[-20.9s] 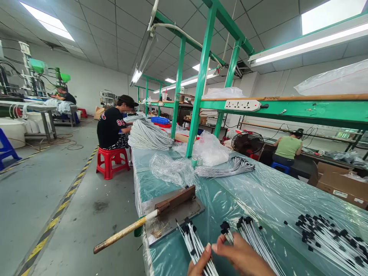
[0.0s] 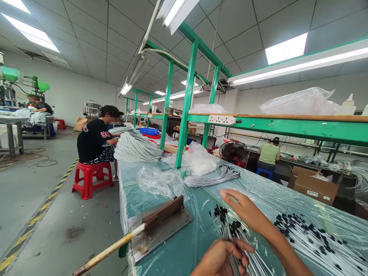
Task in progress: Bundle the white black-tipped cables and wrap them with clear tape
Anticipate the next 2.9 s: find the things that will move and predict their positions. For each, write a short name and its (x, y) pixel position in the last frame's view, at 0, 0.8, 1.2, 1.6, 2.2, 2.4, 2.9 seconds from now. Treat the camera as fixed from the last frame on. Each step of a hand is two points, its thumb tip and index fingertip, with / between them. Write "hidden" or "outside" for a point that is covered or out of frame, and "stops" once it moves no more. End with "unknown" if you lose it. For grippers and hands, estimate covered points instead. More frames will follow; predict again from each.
left hand: (240, 258)/(252, 252) (241, 256)/(252, 242) (239, 256)/(244, 250) (238, 253)/(244, 252) (237, 249)/(251, 258) (237, 248)/(254, 260) (237, 252)/(254, 262)
right hand: (222, 195)/(217, 191) (225, 208)/(220, 203) (231, 230)/(227, 226) (232, 223)/(227, 209) (233, 229)/(226, 210) (232, 223)/(225, 207) (235, 238)/(220, 206)

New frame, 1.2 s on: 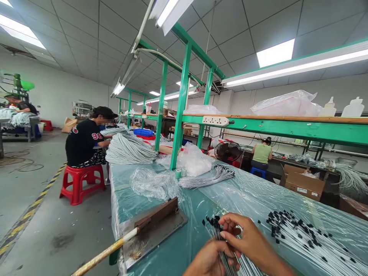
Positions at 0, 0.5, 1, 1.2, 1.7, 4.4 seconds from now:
bundle of white black-tipped cables: (229, 251) (228, 247) (227, 248) (227, 248) (228, 250) (241, 259)
left hand: (231, 256)/(236, 250) (231, 253)/(236, 252) (230, 250)/(243, 257) (230, 249)/(246, 259) (230, 252)/(246, 261) (216, 253)/(222, 250)
right hand: (224, 231)/(220, 227) (225, 224)/(220, 209) (226, 229)/(219, 210) (225, 223)/(219, 207) (228, 239)/(213, 207) (265, 249)/(264, 264)

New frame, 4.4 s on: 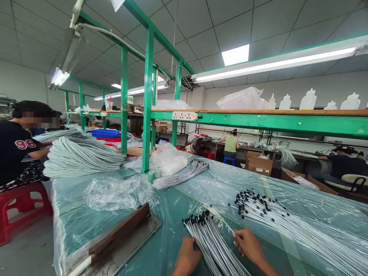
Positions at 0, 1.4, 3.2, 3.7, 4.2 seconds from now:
bundle of white black-tipped cables: (216, 249) (226, 264) (206, 236) (206, 239) (210, 241)
left hand: (193, 253)/(199, 246) (203, 251)/(217, 230) (206, 195)/(216, 206) (198, 198)/(209, 208) (200, 217)/(203, 207)
right hand: (235, 232)/(234, 246) (251, 208)/(250, 216) unknown

